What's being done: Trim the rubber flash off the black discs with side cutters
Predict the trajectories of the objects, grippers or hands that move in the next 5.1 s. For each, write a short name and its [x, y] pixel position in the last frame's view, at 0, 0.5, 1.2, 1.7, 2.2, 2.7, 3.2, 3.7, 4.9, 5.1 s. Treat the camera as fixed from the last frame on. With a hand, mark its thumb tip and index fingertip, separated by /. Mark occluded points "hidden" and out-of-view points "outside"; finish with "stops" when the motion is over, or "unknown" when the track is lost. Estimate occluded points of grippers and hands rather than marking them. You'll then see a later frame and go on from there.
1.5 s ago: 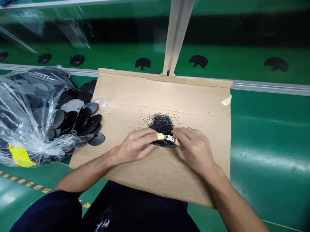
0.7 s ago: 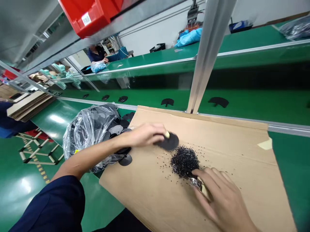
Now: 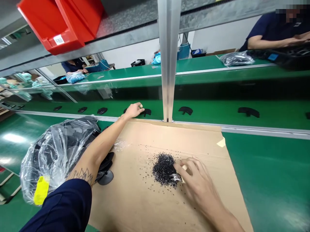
yellow-handled side cutters: [178, 177] [180, 187] [181, 186] [184, 178] [183, 180] [181, 180] [181, 183] [179, 189] [175, 193] [175, 193]
black disc assembly: [139, 113] [119, 119] stops
black crescent piece with stem: [147, 112] [159, 146] [169, 178] [171, 176] [173, 181] [171, 179] [170, 179] [167, 183] [160, 189] [161, 187]
black oval disc: hidden hidden [107, 131] [133, 158] [160, 176] [159, 174] [158, 175] [162, 182] [159, 190] [160, 188]
left hand: [143, 110]/[141, 109] [151, 145]/[157, 143] [107, 136]/[104, 128] [132, 155]/[132, 144] [160, 174]/[162, 160] [159, 173]/[164, 160] [160, 177]/[161, 176] [164, 186]/[166, 183] [161, 186]/[165, 181] [162, 187]/[164, 180]
right hand: [191, 171]/[174, 166] [176, 177]/[171, 161] [166, 179]/[168, 178] [168, 175]/[173, 179] [167, 179]/[168, 174] [165, 178]/[167, 175] [166, 179]/[168, 177] [166, 183]/[166, 182] [167, 186]/[161, 184] [167, 186]/[161, 185]

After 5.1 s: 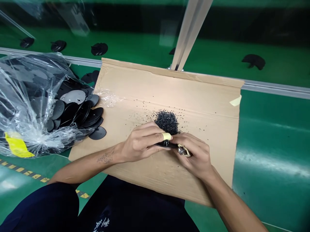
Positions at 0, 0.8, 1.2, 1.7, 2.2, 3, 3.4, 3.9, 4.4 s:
yellow-handled side cutters: [183, 151] [188, 154] [190, 151] [189, 150] [191, 163] [178, 191] [224, 120] [233, 119] [227, 126]
black crescent piece with stem: [166, 144] [164, 143] [162, 147] [158, 141] [163, 150] [140, 123] [148, 128] [162, 140] [191, 166]
black oval disc: [166, 146] [164, 146] [163, 152] [165, 159] [162, 156] [156, 173] [209, 117] [208, 120] [210, 123]
left hand: [169, 146]/[173, 140] [170, 147]/[169, 141] [172, 159]/[165, 146] [161, 140]/[164, 142] [166, 150]/[164, 142] [152, 125]/[148, 127] [156, 124]/[158, 118] [165, 136]/[169, 126] [209, 152]/[199, 143]
right hand: [172, 144]/[168, 144] [172, 145]/[170, 145] [171, 149]/[173, 151] [171, 155]/[177, 157] [175, 153]/[169, 155] [174, 169]/[165, 175] [209, 115]/[213, 118] [221, 114]/[217, 117] [222, 121]/[216, 124]

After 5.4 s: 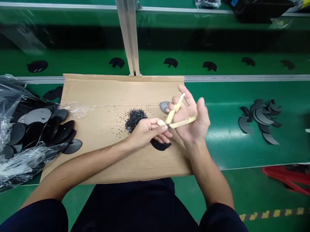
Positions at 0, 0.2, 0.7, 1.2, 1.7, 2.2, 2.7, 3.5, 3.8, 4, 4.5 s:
yellow-handled side cutters: [173, 122] [180, 137] [175, 133] [172, 133] [172, 132] [173, 138] [168, 136] [168, 135] [193, 138] hidden hidden
black crescent piece with stem: [161, 144] [163, 141] [164, 138] [164, 136] [164, 137] [161, 144] [160, 142] [159, 149] [161, 154] [164, 155] [186, 139]
left hand: [169, 125]/[167, 130] [166, 147]/[162, 145] [164, 148]/[163, 143] [159, 142]/[163, 142] [159, 142]/[160, 143] [156, 148]/[159, 147] [155, 147]/[159, 146] [156, 147]/[155, 148] [156, 151]/[156, 151] [158, 151]/[159, 151] [187, 148]/[184, 133]
right hand: [207, 96]/[179, 88] [207, 110]/[194, 124] [191, 114]/[181, 128] [172, 122]/[168, 131] [187, 115]/[179, 127] [186, 125]/[177, 135] [172, 125]/[168, 136] [182, 114]/[178, 126] [189, 116]/[186, 121] [169, 137]/[167, 136] [193, 125]/[196, 130]

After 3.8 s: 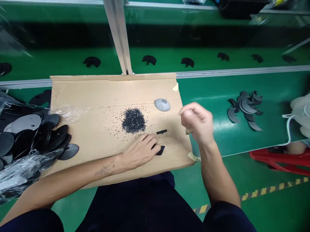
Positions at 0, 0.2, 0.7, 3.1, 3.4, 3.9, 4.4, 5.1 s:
yellow-handled side cutters: [188, 131] hidden hidden [163, 147] stops
black crescent piece with stem: [160, 149] [163, 150] [181, 133] [237, 108] hidden hidden hidden hidden
black oval disc: [162, 104] [162, 104] [162, 104] [162, 104] [166, 102] [146, 158] [140, 145] [131, 125]
black crescent piece with stem: [92, 62] [92, 62] [92, 62] [92, 62] [92, 62] [78, 57] [55, 42] [124, 117]
left hand: [155, 147]/[155, 147] [156, 147]/[158, 147] [183, 141]/[179, 127] unknown
right hand: [183, 111]/[180, 116] [166, 133]/[164, 132] [187, 119]/[190, 123] [222, 107]/[228, 103] [165, 104]/[166, 98] [144, 155]/[145, 157] unknown

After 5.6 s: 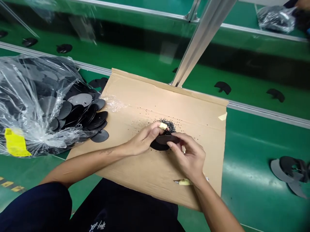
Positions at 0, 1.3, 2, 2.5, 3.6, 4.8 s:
yellow-handled side cutters: [187, 182] [187, 182] [187, 182] [187, 182] [187, 182] [209, 160]
black oval disc: [166, 139] [165, 147] [167, 146] [163, 148] [164, 153] [153, 141]
black crescent piece with stem: [160, 145] [165, 144] [167, 149] [164, 144] [165, 148] [159, 139]
left hand: [159, 126]/[168, 131] [168, 147]/[173, 138] [166, 145]/[173, 136] [169, 150]/[174, 139] [169, 154]/[177, 142] [165, 144]/[164, 138]
right hand: [170, 140]/[170, 133] [167, 147]/[165, 144] [165, 147]/[170, 154] [166, 149]/[165, 149] [171, 149]/[166, 147] [214, 172]/[211, 168]

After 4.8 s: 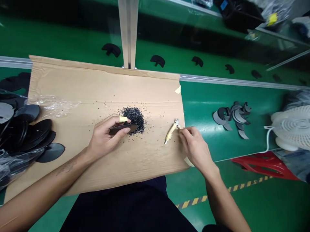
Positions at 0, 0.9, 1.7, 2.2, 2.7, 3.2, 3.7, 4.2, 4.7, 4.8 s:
yellow-handled side cutters: [175, 128] [128, 124] [140, 113] [134, 119] [136, 120] [139, 115] [136, 145] [140, 120] [141, 122] [140, 123]
black oval disc: [123, 130] [121, 135] [116, 122] [122, 125] [122, 127] [123, 122] [133, 130] [130, 129] [131, 131] [131, 132]
black crescent piece with stem: [122, 126] hidden hidden hidden hidden hidden hidden [128, 126] [129, 128] [129, 129]
left hand: [130, 128]/[130, 123] [124, 133]/[132, 126] [124, 123]/[126, 115] [127, 126]/[128, 118] [130, 128]/[130, 119] [127, 125]/[126, 116] [125, 125]/[133, 121] [123, 125]/[132, 119] [126, 127]/[133, 122] [125, 127]/[133, 122]
right hand: [180, 135]/[178, 133] [146, 118]/[132, 119] [142, 118]/[136, 109] [137, 127]/[136, 115] [140, 126]/[139, 117] [140, 124]/[140, 114] [140, 133]/[138, 135] [144, 120]/[140, 115] [145, 120]/[141, 117] [147, 119]/[143, 118]

